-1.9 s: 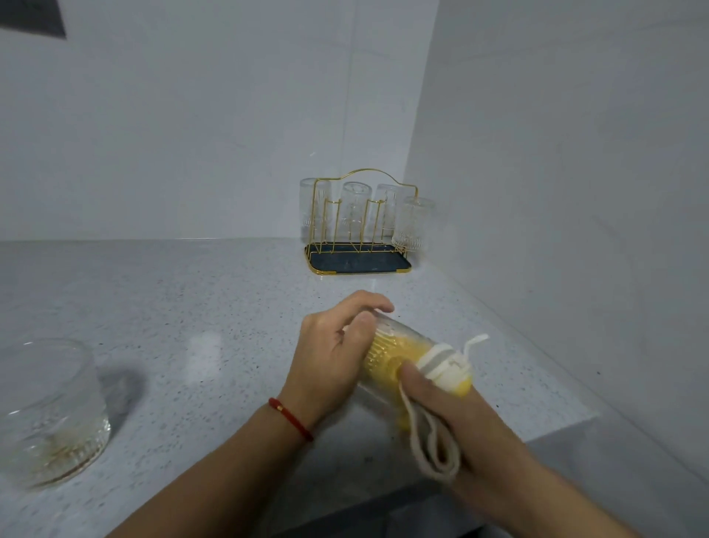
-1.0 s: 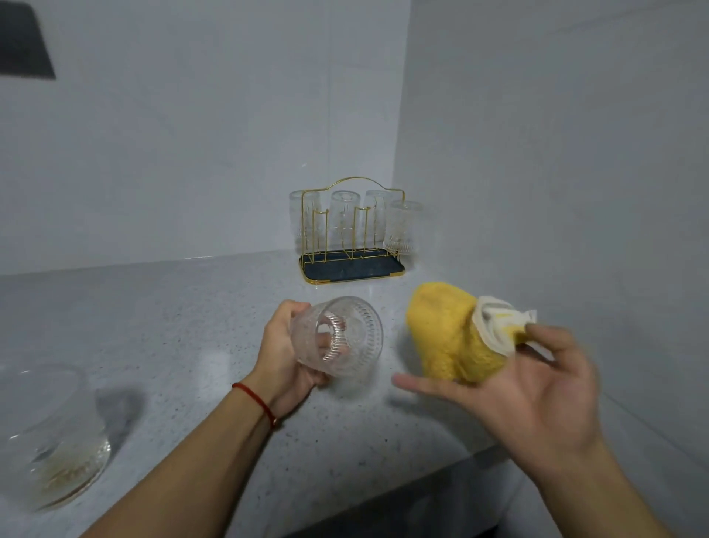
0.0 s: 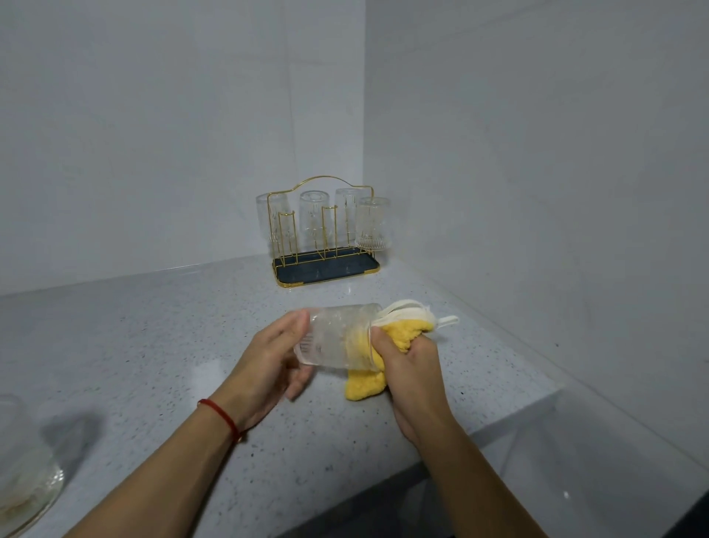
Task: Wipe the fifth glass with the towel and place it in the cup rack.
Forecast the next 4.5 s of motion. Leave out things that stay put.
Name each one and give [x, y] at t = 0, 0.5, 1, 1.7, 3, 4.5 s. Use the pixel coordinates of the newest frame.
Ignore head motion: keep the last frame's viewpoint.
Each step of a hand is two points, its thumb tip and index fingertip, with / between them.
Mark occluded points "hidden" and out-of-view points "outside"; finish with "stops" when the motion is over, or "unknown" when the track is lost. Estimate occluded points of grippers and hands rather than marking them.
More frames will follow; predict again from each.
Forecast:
clear embossed glass: [340, 336] [344, 337] [343, 341] [344, 341] [344, 338] [319, 260]
yellow towel with white trim: [388, 344] [396, 344] [397, 345] [396, 347] [395, 347] [387, 311]
left hand: [312, 312]/[335, 327] [316, 320]/[327, 303] [312, 315]/[341, 335] [316, 321]/[333, 314] [311, 312]/[337, 332] [328, 229]/[304, 224]
right hand: [369, 328]/[369, 334] [377, 327]/[377, 339] [378, 326]/[379, 339] [377, 330]/[379, 344] [375, 336]/[377, 339] [403, 266]/[381, 279]

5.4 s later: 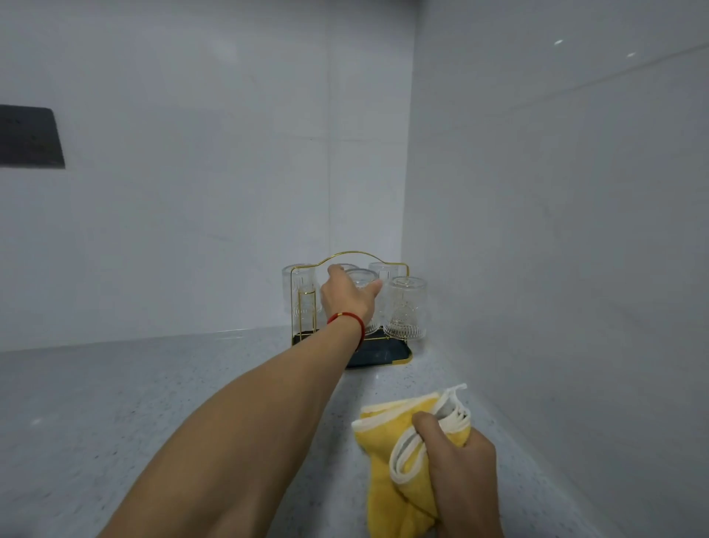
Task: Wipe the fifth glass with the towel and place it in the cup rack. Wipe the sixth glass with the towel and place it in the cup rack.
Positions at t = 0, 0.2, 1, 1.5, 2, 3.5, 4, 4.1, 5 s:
clear embossed glass: [363, 300] [361, 305] [355, 312] stops
clear embossed glass: outside outside outside outside [313, 422] [345, 403] [359, 412] [364, 421] [350, 418]
yellow towel with white trim: [404, 460] [403, 462] [298, 537] [197, 534] [353, 441] [364, 439] [390, 434] [393, 434] [385, 437]
left hand: [377, 279]/[342, 269] [377, 285]/[341, 274] outside outside [324, 485]/[301, 392] [331, 438]/[326, 415] [354, 457]/[339, 416] [336, 417]/[347, 437] [331, 415]/[339, 472]
right hand: [416, 415]/[418, 438] [404, 409]/[408, 429] [304, 458]/[304, 473] [258, 497]/[234, 479] [375, 384]/[320, 383] [349, 394]/[341, 385] [379, 384]/[361, 382] [386, 382]/[362, 383] [369, 391]/[360, 379]

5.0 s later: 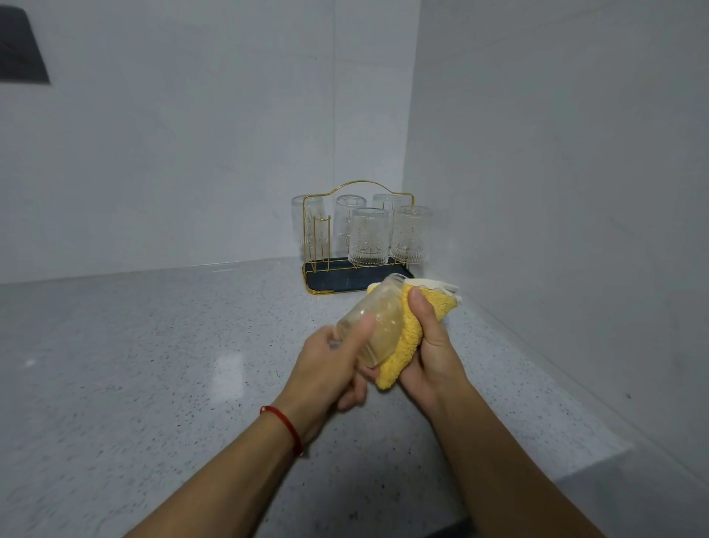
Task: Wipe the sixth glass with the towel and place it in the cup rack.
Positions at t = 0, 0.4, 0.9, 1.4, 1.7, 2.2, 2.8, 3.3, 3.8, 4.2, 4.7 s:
clear embossed glass: [374, 321] [382, 318] [384, 316] [382, 311] [391, 311] [386, 304] [386, 300] [385, 297] [375, 313] [364, 326] [348, 315]
yellow towel with white trim: [410, 329] [410, 330] [413, 327] [410, 324] [409, 328] [408, 326] [398, 323] [393, 325] [409, 324] [407, 326] [396, 323]
left hand: [369, 311]/[370, 359] [357, 303]/[387, 387] [380, 314]/[379, 370] [354, 297]/[395, 373] [379, 300]/[377, 367] [355, 291]/[407, 367] [361, 299]/[384, 359] [361, 300]/[363, 356] [373, 315]/[360, 350] [373, 348]/[356, 354] [333, 324]/[347, 326]
right hand: [403, 290]/[382, 290] [407, 290]/[376, 291] [410, 289]/[379, 290] [399, 294]/[371, 293] [405, 294]/[373, 292] [393, 296]/[369, 297] [379, 311]/[366, 294] [371, 313]/[362, 296] [398, 292]/[385, 288] [383, 302]/[378, 293] [369, 296]/[375, 286]

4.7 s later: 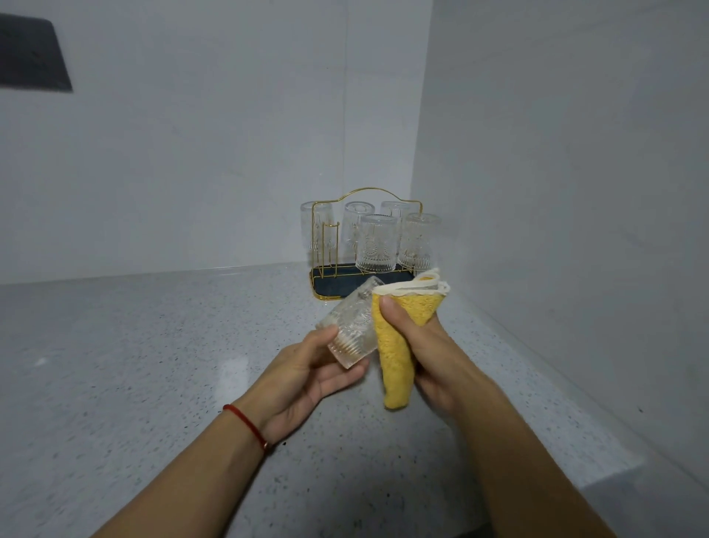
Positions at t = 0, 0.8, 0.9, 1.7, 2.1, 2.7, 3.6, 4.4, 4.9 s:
clear embossed glass: [354, 322] [346, 309] [349, 311] [363, 321] [378, 337] [351, 337] [374, 368] [391, 407] [384, 409]
yellow towel with white trim: [403, 331] [421, 382] [421, 382] [444, 383] [433, 330] [398, 322] [392, 373] [395, 429] [381, 432]
left hand: [340, 330]/[354, 333] [323, 318]/[334, 319] [327, 320]/[337, 322] [338, 329]/[351, 328] [353, 340]/[365, 345] [331, 324]/[362, 333] [349, 326]/[371, 343] [350, 329]/[387, 345] [354, 332]/[385, 350]
right hand: [376, 303]/[382, 293] [429, 360]/[451, 362] [425, 368]/[439, 359] [460, 344]/[446, 346] [454, 304]/[426, 299] [398, 351]/[374, 301] [381, 473]/[339, 361] [393, 433]/[359, 395] [413, 415]/[352, 392]

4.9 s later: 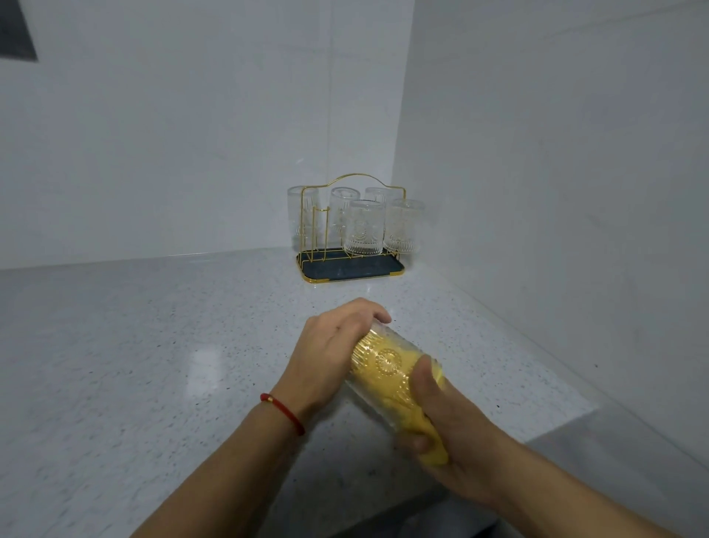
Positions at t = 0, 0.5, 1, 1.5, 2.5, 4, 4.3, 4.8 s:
clear embossed glass: [391, 374] [385, 343] [385, 333] [381, 354] [391, 357] [383, 343] [327, 321] [347, 325]
yellow towel with white trim: [399, 388] [385, 353] [388, 339] [398, 355] [392, 368] [428, 378] [464, 353] [431, 310]
left hand: [362, 306]/[389, 322] [347, 300]/[373, 315] [347, 292]/[385, 310] [356, 303]/[380, 343] [357, 296]/[385, 318] [346, 293]/[368, 285] [322, 285]/[355, 296] [332, 272]/[373, 299]
right hand: [433, 368]/[365, 359] [382, 355]/[350, 341] [366, 383]/[361, 363] [389, 402]/[385, 388] [373, 364]/[366, 352] [461, 369]/[400, 347] [509, 330]/[440, 315] [469, 332]/[430, 274]

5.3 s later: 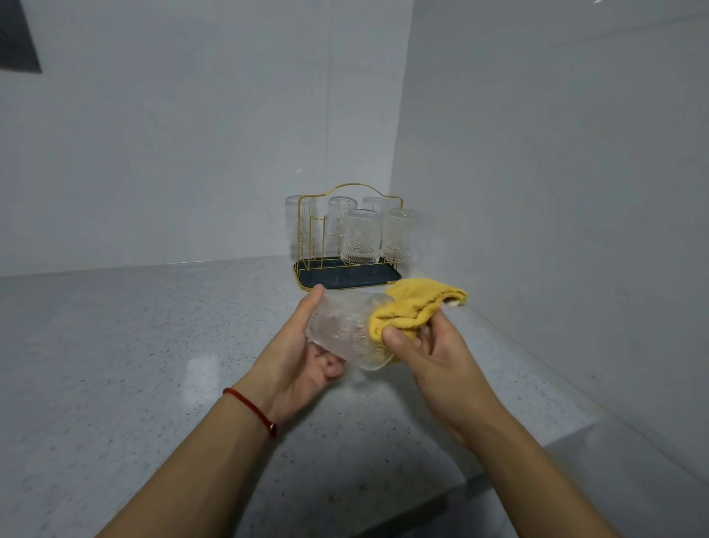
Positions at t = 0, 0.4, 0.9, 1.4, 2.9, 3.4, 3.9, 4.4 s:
clear embossed glass: [350, 327] [363, 351] [367, 348] [371, 345] [376, 347] [375, 346] [371, 350] [348, 370]
yellow towel with white trim: [412, 311] [396, 366] [405, 372] [405, 377] [408, 386] [408, 386] [411, 378] [428, 344]
left hand: [328, 285]/[362, 313] [338, 307]/[356, 354] [346, 315]/[367, 321] [338, 327]/[359, 307] [348, 324]/[364, 331] [351, 329]/[364, 321] [347, 318]/[373, 338] [363, 335]/[349, 290]
right hand: [384, 332]/[387, 305] [394, 343]/[391, 344] [398, 337]/[402, 357] [404, 337]/[410, 364] [414, 343]/[429, 372] [413, 342]/[430, 372] [411, 338]/[417, 371] [462, 309]/[431, 304]

